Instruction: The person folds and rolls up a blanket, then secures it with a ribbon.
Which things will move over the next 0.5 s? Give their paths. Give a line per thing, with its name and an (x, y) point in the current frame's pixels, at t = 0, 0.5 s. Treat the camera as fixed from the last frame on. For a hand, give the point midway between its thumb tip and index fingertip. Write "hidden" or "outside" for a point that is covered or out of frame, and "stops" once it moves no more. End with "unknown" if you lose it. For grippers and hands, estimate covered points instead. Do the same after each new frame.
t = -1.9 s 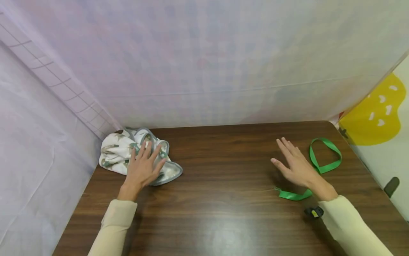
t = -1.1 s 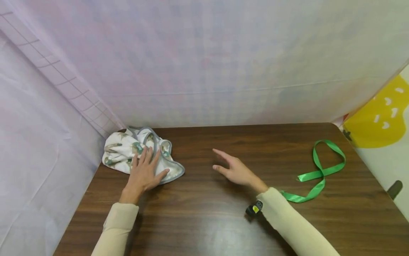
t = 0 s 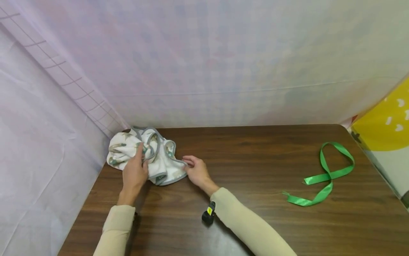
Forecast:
left hand: (152, 151) (142, 148)
right hand: (189, 161) (198, 156)

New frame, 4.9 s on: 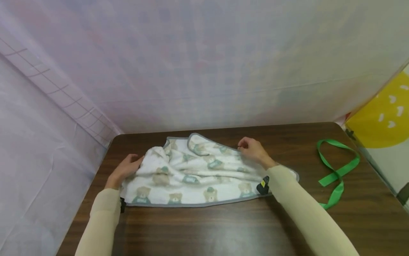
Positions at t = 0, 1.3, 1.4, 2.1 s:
left hand: (149, 154) (150, 161) (145, 160) (116, 155)
right hand: (244, 147) (237, 152) (239, 150) (273, 146)

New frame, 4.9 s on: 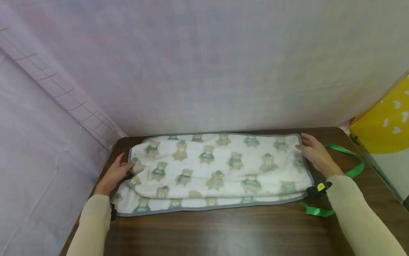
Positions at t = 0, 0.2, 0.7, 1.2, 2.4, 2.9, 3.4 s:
green satin ribbon: (349, 175) (349, 175) (349, 175) (362, 179) (361, 189) stops
left hand: (137, 157) (137, 161) (138, 168) (137, 172) (127, 186) stops
right hand: (302, 138) (305, 144) (316, 168) (333, 181) (301, 173) (309, 169) (302, 165)

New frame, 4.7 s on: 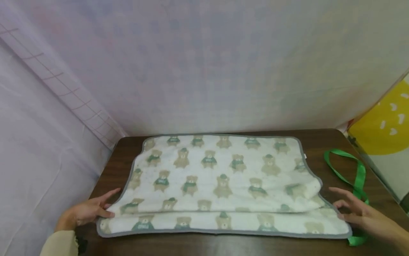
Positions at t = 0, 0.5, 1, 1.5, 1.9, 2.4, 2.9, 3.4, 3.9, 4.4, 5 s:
left hand: (125, 199) (126, 195) (129, 192) (131, 192) (137, 177) (161, 166) (165, 171) (165, 169) (167, 172) (182, 191) (188, 201)
right hand: (335, 197) (335, 203) (328, 207) unknown

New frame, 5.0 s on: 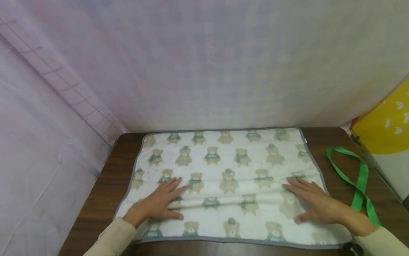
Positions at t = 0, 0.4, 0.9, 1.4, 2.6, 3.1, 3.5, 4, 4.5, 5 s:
left hand: (192, 198) (192, 200) (192, 205) (180, 199) (196, 192) (226, 203) (253, 217) (290, 240) outside outside
right hand: (292, 201) (293, 204) (296, 209) (303, 210) (305, 185) (301, 166) (298, 152) (303, 142) stops

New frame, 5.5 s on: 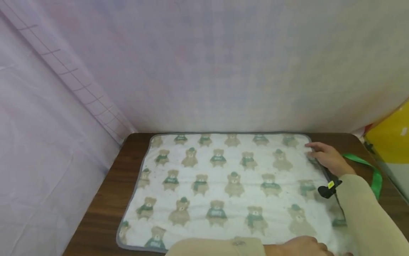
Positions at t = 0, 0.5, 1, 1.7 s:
white teddy bear print blanket: (231, 191) (231, 190) (226, 191) (213, 190)
right hand: (309, 148) (309, 143) (304, 136) (288, 130)

